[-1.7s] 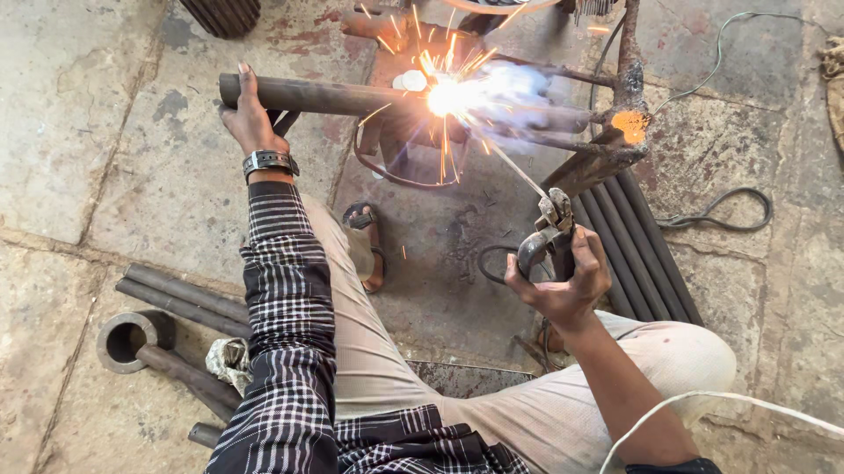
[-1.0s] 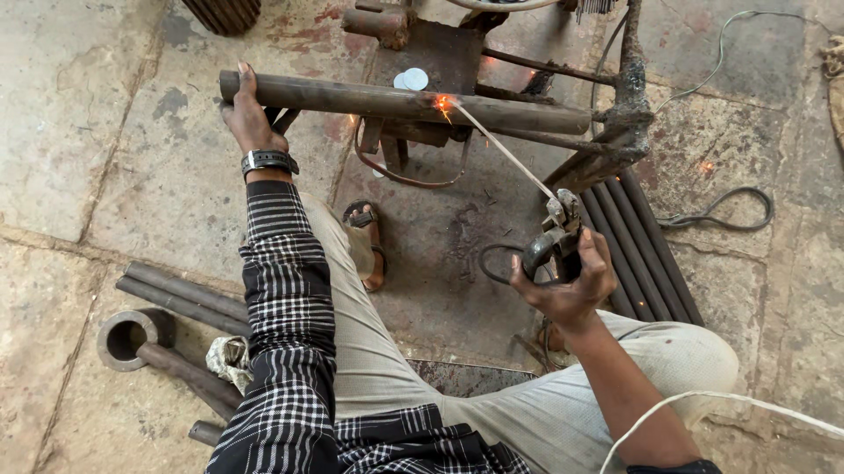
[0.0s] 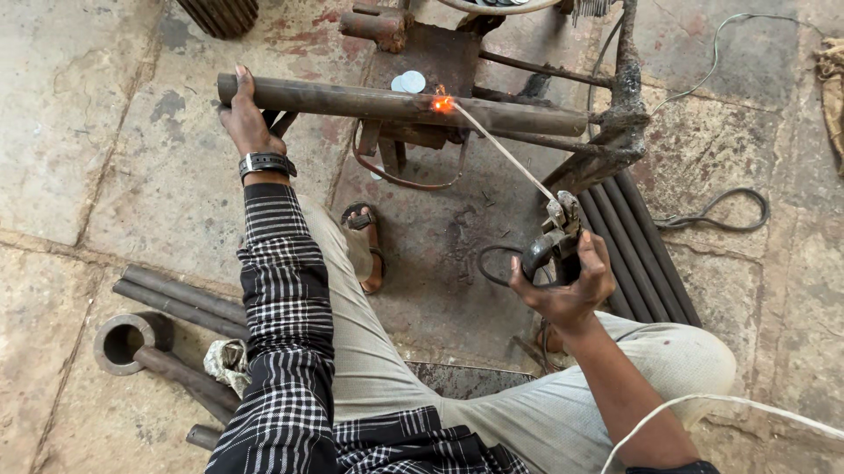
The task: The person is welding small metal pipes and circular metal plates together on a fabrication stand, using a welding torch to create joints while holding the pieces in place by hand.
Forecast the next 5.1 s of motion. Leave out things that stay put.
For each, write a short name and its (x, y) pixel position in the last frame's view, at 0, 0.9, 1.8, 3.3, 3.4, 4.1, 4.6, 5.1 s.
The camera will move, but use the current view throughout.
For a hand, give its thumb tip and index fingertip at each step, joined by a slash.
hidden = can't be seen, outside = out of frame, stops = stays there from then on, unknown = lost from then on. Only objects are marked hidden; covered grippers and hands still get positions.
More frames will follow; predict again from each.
welding electrode holder with rod: (559, 237) (560, 240) (558, 240) (555, 239) (554, 239) (561, 242) (558, 239) (575, 244)
right hand: (519, 257)/(575, 244) (520, 259)/(576, 248) (516, 259)/(575, 243) (514, 258)/(566, 246) (514, 260)/(567, 243) (520, 260)/(577, 247) (518, 259)/(573, 243) (531, 263)/(595, 255)

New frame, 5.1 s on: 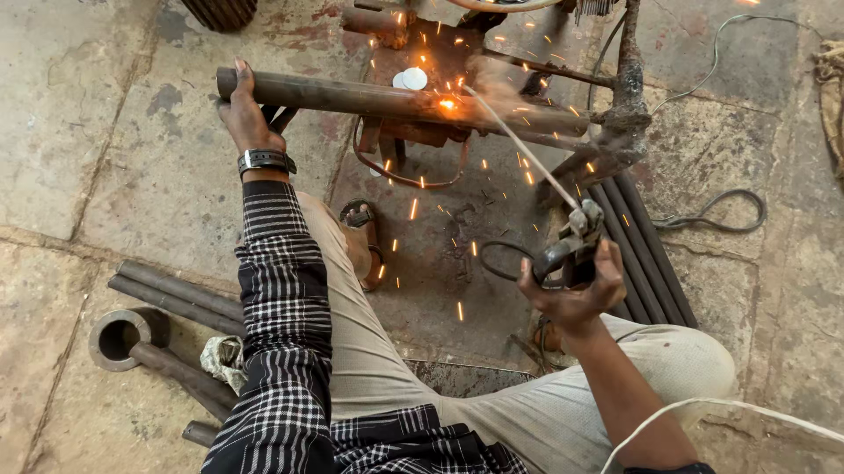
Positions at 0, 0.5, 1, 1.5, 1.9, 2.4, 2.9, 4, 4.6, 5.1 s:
welding electrode holder with rod: (575, 244) (562, 242) (556, 242) (562, 245) (561, 244) (563, 250) (556, 245) (554, 244) (564, 247) (557, 244)
left hand: (238, 66)/(234, 82) (234, 65)/(238, 78) (237, 61)/(234, 86) (236, 63)/(239, 74) (239, 64)/(243, 73) (238, 61)/(246, 69) (241, 64)/(248, 72) (241, 65)/(246, 73) stops
right hand: (531, 262)/(595, 255) (520, 261)/(580, 247) (514, 263)/(570, 246) (519, 265)/(579, 252) (519, 262)/(577, 252) (517, 265)/(582, 256) (516, 264)/(572, 252) (514, 262)/(567, 248) (519, 263)/(583, 248) (517, 261)/(572, 247)

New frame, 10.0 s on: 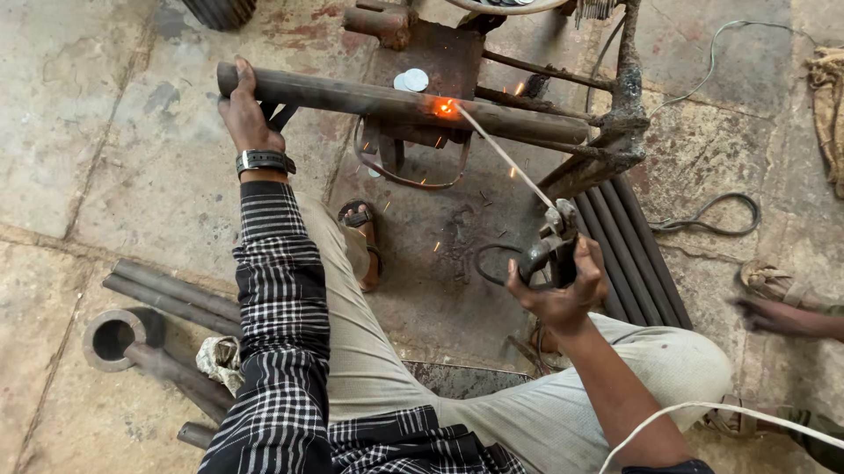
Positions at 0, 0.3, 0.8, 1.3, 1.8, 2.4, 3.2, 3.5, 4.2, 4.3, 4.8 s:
right hand: (513, 261)/(568, 251) (511, 262)/(563, 251) (508, 261)/(560, 251) (509, 262)/(563, 246) (517, 265)/(585, 255) (515, 262)/(578, 250) (512, 261)/(566, 252) (510, 259)/(570, 244) (510, 263)/(573, 248) (511, 262)/(571, 248) (506, 261)/(563, 249)

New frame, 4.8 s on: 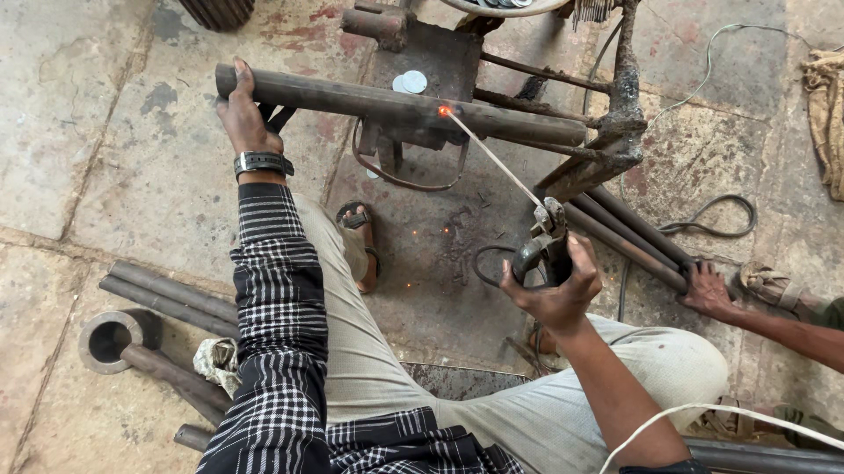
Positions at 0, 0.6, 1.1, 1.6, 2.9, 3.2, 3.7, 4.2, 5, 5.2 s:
right hand: (505, 261)/(561, 249) (513, 263)/(585, 242) (513, 258)/(575, 243) (510, 260)/(566, 248) (509, 261)/(569, 248) (509, 258)/(559, 249) stops

